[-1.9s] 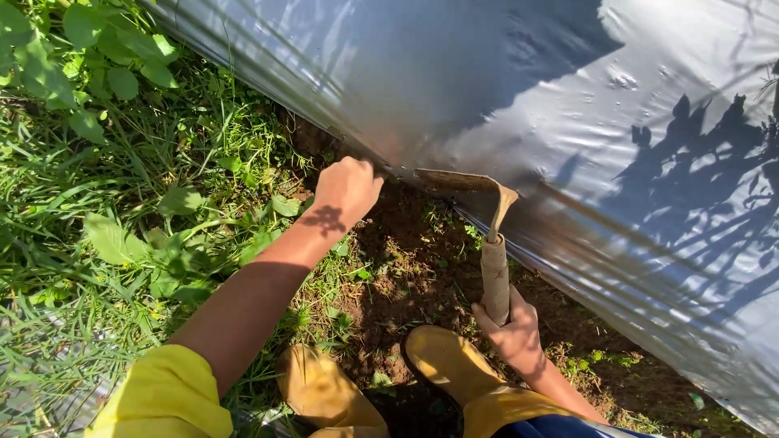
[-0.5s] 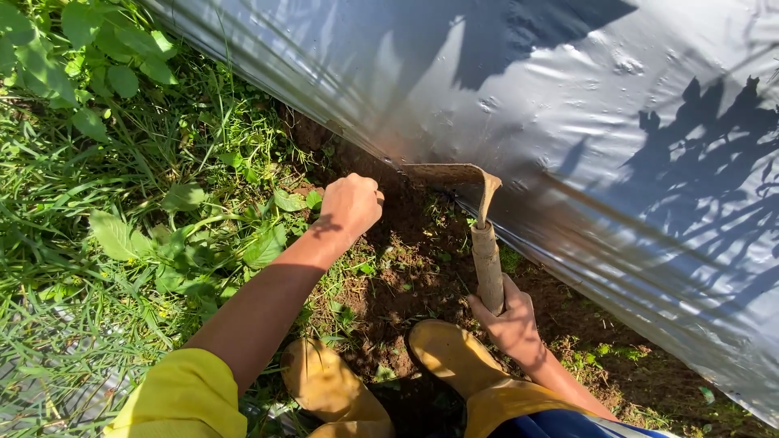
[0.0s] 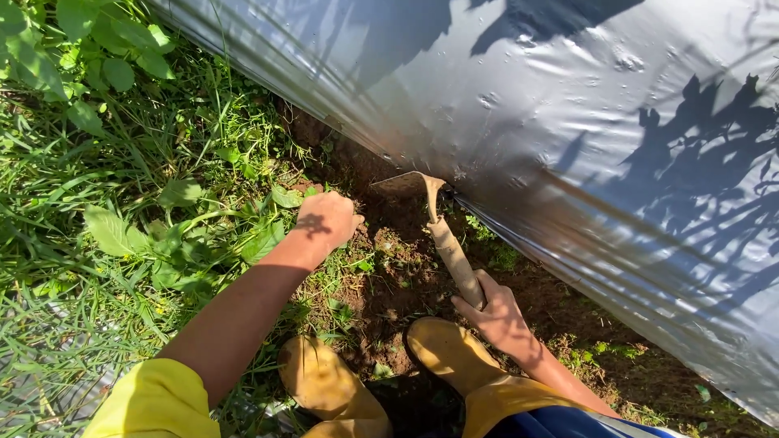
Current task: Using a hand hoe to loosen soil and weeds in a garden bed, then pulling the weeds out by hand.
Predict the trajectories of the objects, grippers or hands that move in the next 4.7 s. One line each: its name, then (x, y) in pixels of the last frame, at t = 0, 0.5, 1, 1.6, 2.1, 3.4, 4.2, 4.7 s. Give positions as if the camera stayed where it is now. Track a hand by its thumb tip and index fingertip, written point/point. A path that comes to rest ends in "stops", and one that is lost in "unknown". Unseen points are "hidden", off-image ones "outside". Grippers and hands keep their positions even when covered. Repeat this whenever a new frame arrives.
hand hoe with wooden handle: (441, 231) (409, 222) (404, 225) (413, 226) (405, 234) (413, 239) (417, 227) (408, 223)
left hand: (361, 216)/(340, 230) (346, 226)/(334, 236) (345, 226)/(335, 237) (344, 224)/(335, 237) (348, 245)/(372, 240) (307, 293)/(317, 284) (316, 301)/(316, 294) (307, 301)/(315, 293)
right hand: (469, 282)/(466, 282) (431, 287)/(445, 267) (434, 284)/(444, 266) (436, 281)/(447, 263) (435, 290)/(446, 273) (442, 299)/(456, 275) (433, 306)/(437, 274) (424, 300)/(430, 293)

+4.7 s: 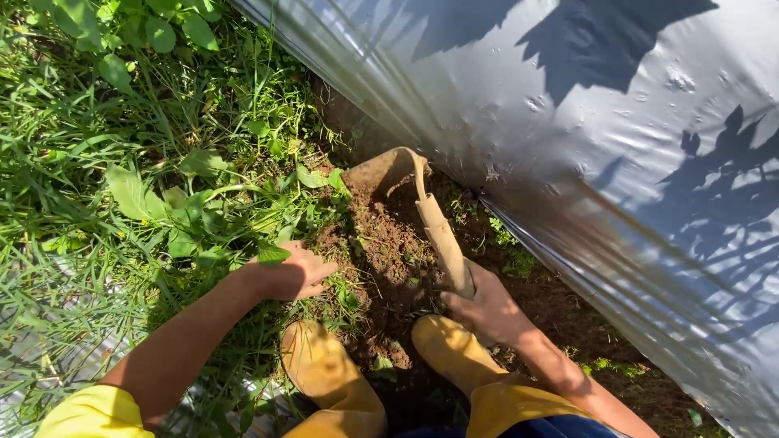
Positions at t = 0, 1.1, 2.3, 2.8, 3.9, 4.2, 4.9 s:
hand hoe with wooden handle: (432, 217) (405, 199) (400, 175) (365, 90) (347, 128) (312, 254) (296, 282)
left hand: (318, 284)/(326, 278) (325, 294)/(338, 277) (277, 234)/(272, 234) (252, 231)/(251, 220) (237, 253)/(233, 245) (255, 264)/(247, 267) (270, 305)/(254, 309)
right hand: (441, 295)/(446, 288) (413, 288)/(420, 280) (434, 268)/(441, 272) (353, 219)/(367, 207) (313, 228)/(314, 224) (305, 312)/(313, 312) (332, 341)/(333, 341)

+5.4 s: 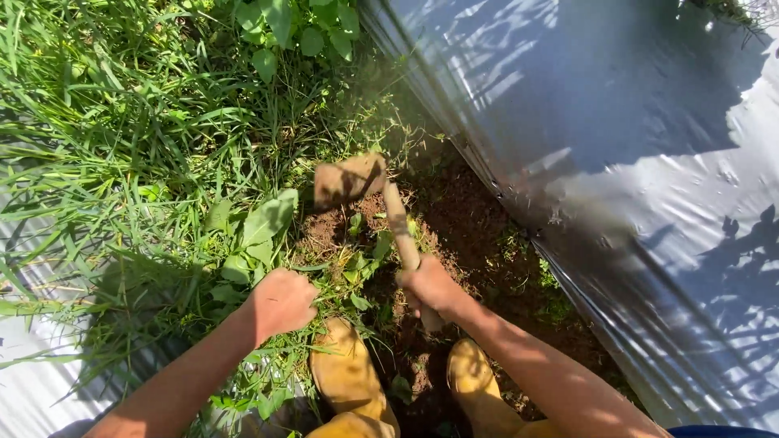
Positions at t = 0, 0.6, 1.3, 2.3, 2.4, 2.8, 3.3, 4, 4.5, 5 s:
hand hoe with wooden handle: (396, 215) (432, 152) (404, 251) (454, 186) (464, 137) (467, 286) (496, 168) (533, 203) (471, 234) (466, 250)
left hand: (311, 301)/(299, 303) (311, 321)/(289, 318) (310, 326)/(289, 324) (329, 324)/(297, 320) (337, 306)/(314, 300) (395, 264)/(386, 240) (374, 342)/(386, 312) (384, 346)/(382, 319) (380, 346)/(378, 320) (368, 335)/(376, 315)
right hand: (404, 279)/(406, 279) (409, 233)/(411, 232) (435, 297)/(438, 299) (491, 261)/(497, 266) (487, 228)/(489, 230) (484, 353)/(502, 357) (489, 262)/(504, 257) (492, 297)/(511, 304) (426, 307)/(444, 314) (419, 314)/(430, 321)

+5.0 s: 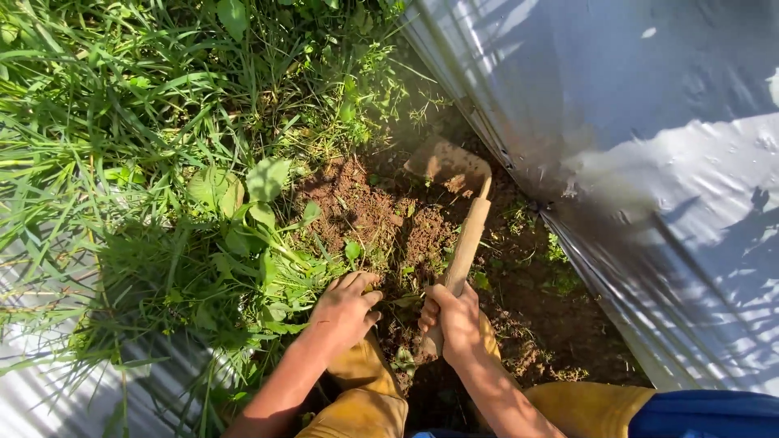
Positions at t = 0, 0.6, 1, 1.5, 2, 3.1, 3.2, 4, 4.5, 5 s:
hand hoe with wooden handle: (472, 225) (468, 229) (426, 254) (416, 281) (404, 303) (419, 276) (479, 226) (497, 215) (396, 281) (383, 297)
left hand: (371, 314)/(378, 293) (371, 309)/(376, 299) (377, 309)/(378, 294) (374, 307)/(377, 293) (376, 307)/(378, 290) (367, 306)/(371, 284) (361, 305)/(367, 286) (361, 304)/(364, 290) (363, 302)/(361, 285) (361, 297)/(359, 284)
right hand: (423, 293)/(435, 301) (418, 300)/(425, 299) (404, 318)/(415, 322) (398, 348)/(408, 362) (393, 361)/(404, 374) (405, 350)/(416, 354) (437, 317)/(449, 319) (438, 310)/(449, 324) (397, 353)/(404, 355) (386, 366)/(395, 374)

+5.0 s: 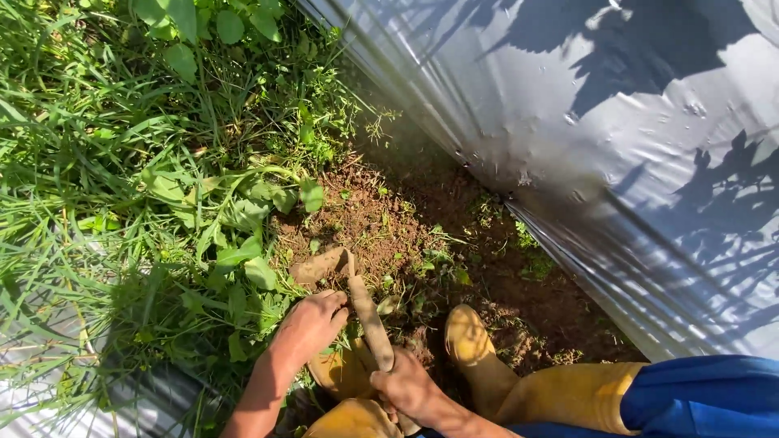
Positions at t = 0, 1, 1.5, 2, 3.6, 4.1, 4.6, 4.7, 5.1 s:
hand hoe with wooden handle: (365, 309) (369, 286) (378, 248) (210, 214) (391, 250) (402, 213) (494, 292) (494, 288) (533, 234)
leafy weed clump with yellow flowers: hidden hidden hidden hidden (440, 270) (457, 284) (480, 274) (479, 269) (453, 270)
left hand: (345, 313)/(344, 300) (349, 314)/(346, 299) (351, 314)/(350, 308) (283, 294)/(289, 307) (433, 378)/(416, 375) (420, 391)/(406, 370) (393, 367)/(421, 372) (404, 366)/(424, 376) (448, 344)/(458, 327)
right hand: (375, 377)/(384, 383) (376, 351)/(387, 352) (377, 309)/(383, 306) (254, 261)/(259, 256) (455, 292)/(463, 287) (480, 274)/(491, 274) (561, 330)/(565, 318) (563, 331)/(565, 313) (593, 308)/(610, 288)

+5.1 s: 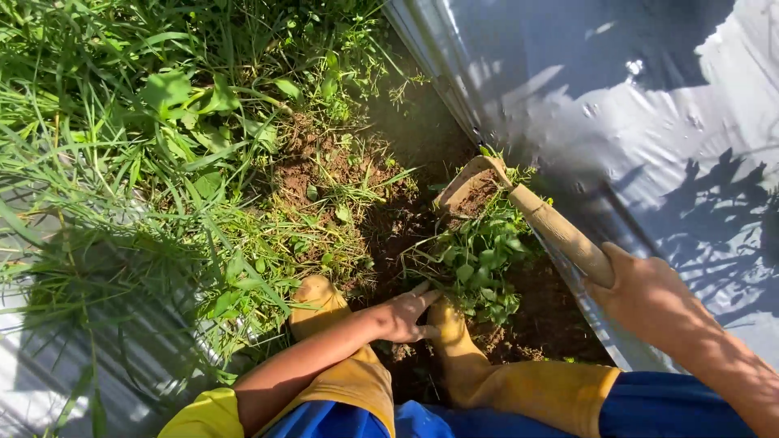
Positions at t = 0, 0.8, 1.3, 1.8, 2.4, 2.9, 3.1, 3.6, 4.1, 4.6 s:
hand hoe with wooden handle: (536, 212) (434, 84) (282, 69) (267, 170) (253, 161) (241, 88) (281, 154) (247, 169) (215, 117) outside
left hand: (436, 312)/(446, 299) (340, 230)/(342, 229) (211, 207)/(175, 178) (175, 231)/(145, 216) (239, 321)/(208, 290) (234, 289)/(161, 261) (198, 267)/(160, 229) (176, 284)/(140, 262) (253, 302)/(271, 295) (262, 300)/(258, 297)
right hand: (583, 282)/(600, 268) (488, 151)/(515, 170) (333, 104)/(347, 106) (316, 199)/(321, 194) (316, 202)/(324, 195) (296, 156)/(302, 152) (319, 191)/(319, 183) (283, 207)/(278, 192) (269, 179)/(270, 168) (239, 113)/(243, 113)

